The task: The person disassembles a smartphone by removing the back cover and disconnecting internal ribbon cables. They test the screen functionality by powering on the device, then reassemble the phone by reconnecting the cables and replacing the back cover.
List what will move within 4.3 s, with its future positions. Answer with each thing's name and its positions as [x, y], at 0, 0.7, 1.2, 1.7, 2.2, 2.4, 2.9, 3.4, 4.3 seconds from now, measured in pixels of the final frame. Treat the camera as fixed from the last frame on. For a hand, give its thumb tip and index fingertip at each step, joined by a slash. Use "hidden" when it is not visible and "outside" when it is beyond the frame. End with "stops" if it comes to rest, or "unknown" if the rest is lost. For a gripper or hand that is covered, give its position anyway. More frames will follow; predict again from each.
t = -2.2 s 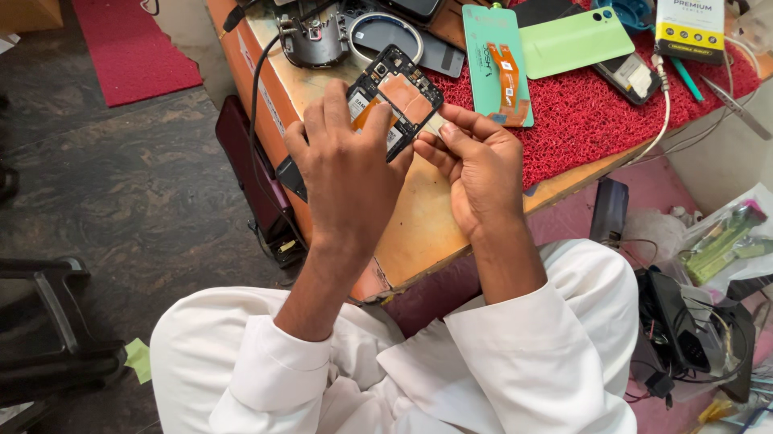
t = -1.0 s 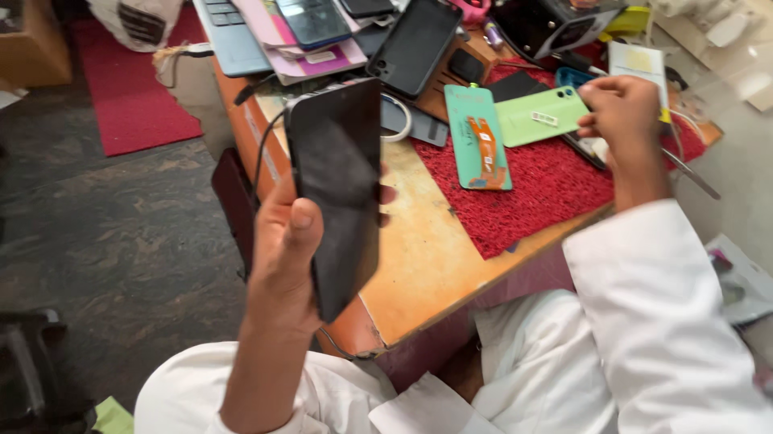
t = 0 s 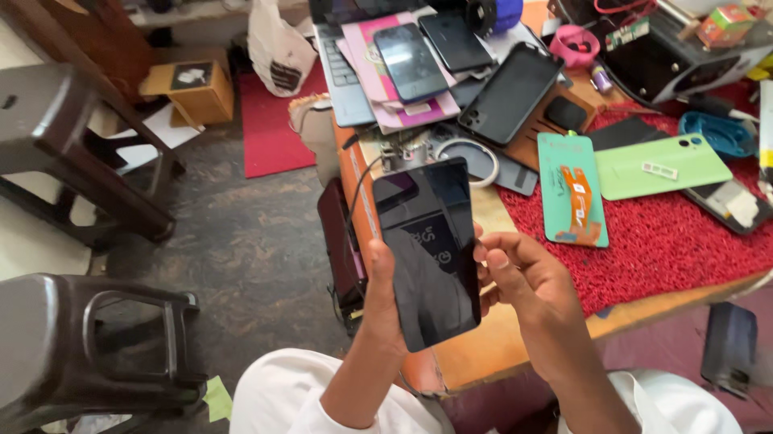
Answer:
opened black smartphone: [428, 253] [429, 237] [431, 240] [473, 273] [458, 272] [446, 267] [468, 257] [444, 278] [472, 309]
left hand: [366, 237]/[466, 229] [357, 226]/[465, 219] [360, 226]/[467, 216] [408, 247]/[504, 255] [401, 257]/[486, 259] [389, 257]/[474, 247] [405, 241]/[418, 200] [375, 229]/[480, 223] [441, 243]/[502, 272]
right hand: [499, 254]/[479, 247] [452, 307]/[467, 235] [455, 309]/[476, 233] [517, 209]/[585, 137] [538, 271]/[559, 206] [487, 303]/[517, 219] [527, 315]/[470, 272] [504, 272]/[490, 250] [510, 279]/[494, 276]

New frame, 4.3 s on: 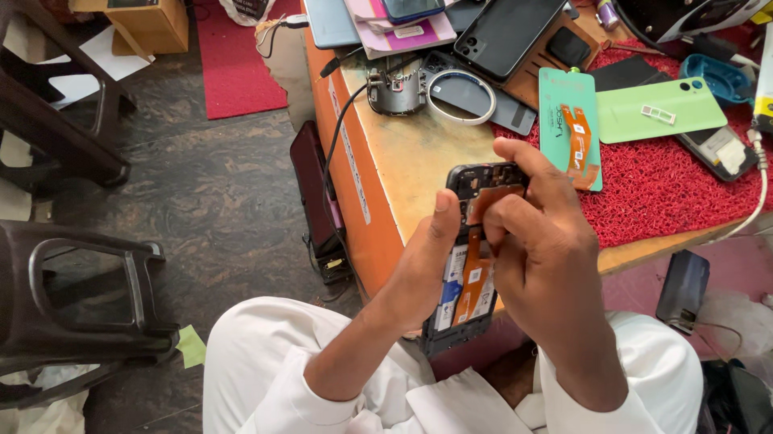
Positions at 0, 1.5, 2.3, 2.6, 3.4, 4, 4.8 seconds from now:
opened black smartphone: [469, 259] [380, 210] [403, 190] [449, 166] [468, 220] [448, 220] [465, 231]
left hand: [438, 187]/[501, 221] [282, 236]/[418, 138] [403, 176]/[406, 135] [436, 188]/[421, 140] [419, 239]/[402, 134] [406, 254]/[400, 170] [407, 255]/[384, 162]
right hand: [510, 227]/[495, 223] [461, 298]/[478, 255] [462, 258]/[463, 209] [507, 228]/[497, 192] [541, 273]/[514, 241] [560, 178]/[592, 136] [556, 172]/[649, 102]

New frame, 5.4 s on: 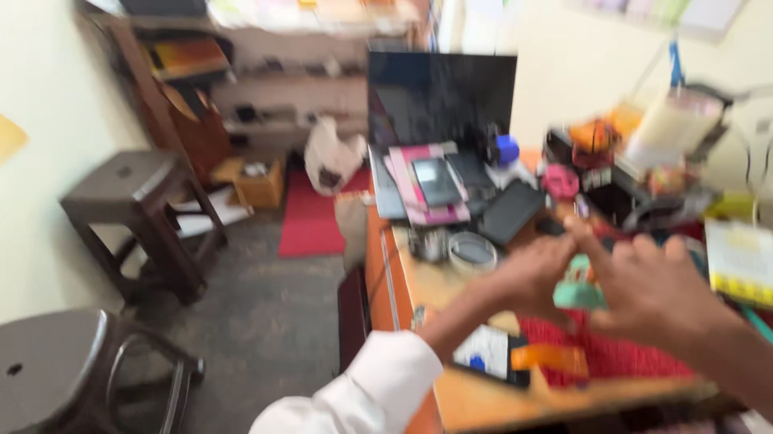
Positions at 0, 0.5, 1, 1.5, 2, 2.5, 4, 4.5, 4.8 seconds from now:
opened black smartphone: [473, 351] [473, 351] [473, 351] [468, 353] [467, 350] [455, 342] [444, 347] stops
replacement screen with teal backing and orange ribbon cable: [580, 285] [590, 322] [524, 271] [537, 336] [574, 345] [561, 351] [537, 341] stops
left hand: [571, 328]/[584, 244] [587, 352]/[598, 286] [546, 327]/[543, 273] [440, 360]/[450, 287] [428, 366]/[441, 291] [419, 376]/[423, 298] [404, 376]/[405, 308] [403, 380]/[404, 304] [403, 376]/[401, 302]
right hand: [590, 320]/[579, 217] [603, 353]/[538, 249] [548, 357]/[522, 243] [575, 394]/[526, 296] [619, 395]/[562, 321] [618, 397]/[568, 324] [461, 383]/[434, 354] [466, 382]/[428, 354] [467, 379]/[427, 352]

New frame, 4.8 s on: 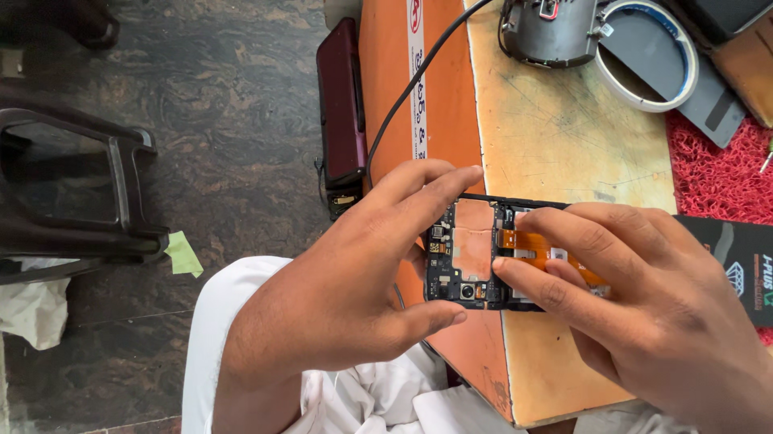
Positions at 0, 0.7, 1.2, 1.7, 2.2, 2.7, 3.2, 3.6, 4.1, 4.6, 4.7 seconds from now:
left hand: [467, 329]/[476, 166] [481, 282]/[469, 174] [488, 265]/[467, 170] [485, 268]/[467, 169] [476, 232]/[478, 170] [496, 227]/[474, 152] [487, 223]/[466, 134] [493, 244]/[461, 130] [490, 261]/[473, 139] [493, 271]/[481, 157] [491, 273]/[488, 156]
right hand: [564, 308]/[504, 263] [571, 291]/[509, 264] [555, 289]/[511, 241] [566, 303]/[503, 241] [566, 294]/[502, 235] [568, 287]/[512, 258] [564, 308]/[513, 262] [564, 304]/[517, 256] [547, 296]/[525, 257] [549, 296]/[531, 252] [548, 293]/[531, 251]

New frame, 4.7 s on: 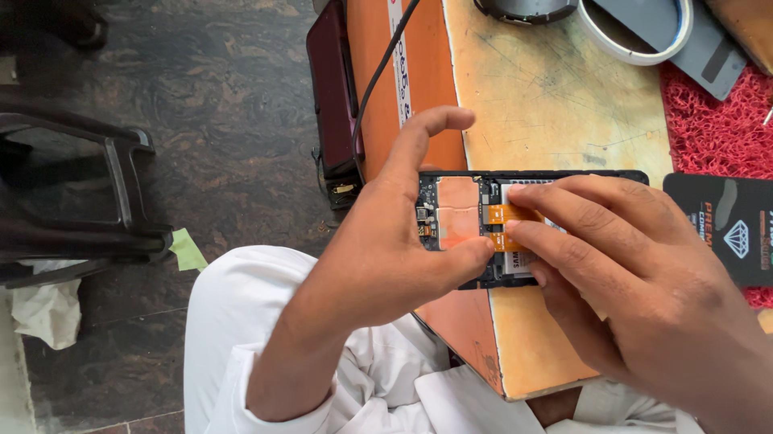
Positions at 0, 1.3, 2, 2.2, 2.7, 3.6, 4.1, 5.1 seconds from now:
opened black smartphone: [529, 229] [512, 219] [495, 226] [486, 221] [518, 217] [444, 239] [415, 238] [506, 221]
left hand: [477, 247]/[470, 124] [473, 200]/[465, 87] [468, 200]/[453, 93] [479, 194]/[454, 94] [466, 173]/[438, 92] [324, 93]/[353, 103] [268, 97]/[307, 125] [455, 178]/[442, 118]
right hand: [540, 266]/[519, 222] [504, 286]/[512, 173] [498, 303]/[470, 146] [498, 294]/[455, 135] [740, 303]/outside [694, 342]/[733, 236] [753, 291]/outside [524, 284]/[564, 151]

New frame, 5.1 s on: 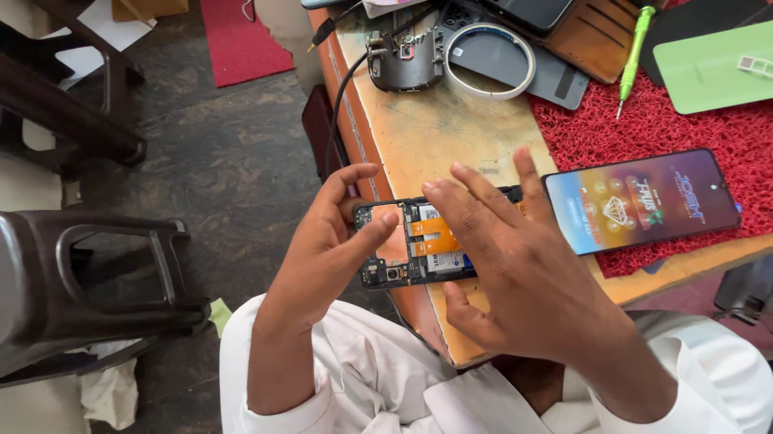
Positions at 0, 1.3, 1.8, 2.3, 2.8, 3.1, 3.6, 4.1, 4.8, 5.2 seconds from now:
left hand: [387, 214]/[377, 171] [392, 241]/[373, 165] [391, 242]/[370, 166] [398, 240]/[380, 164] [402, 240]/[383, 162] [402, 236]/[382, 161] [399, 235]/[385, 168] [402, 286]/[373, 181] [398, 296]/[412, 202] [406, 297]/[416, 201]
right hand: [452, 286]/[437, 183] [418, 259]/[395, 199] [430, 282]/[376, 194] [441, 287]/[372, 200] [439, 277]/[365, 193] [447, 291]/[375, 195] [441, 279]/[370, 190] [644, 262]/[705, 194] [614, 266]/[646, 204] [595, 266]/[637, 208]

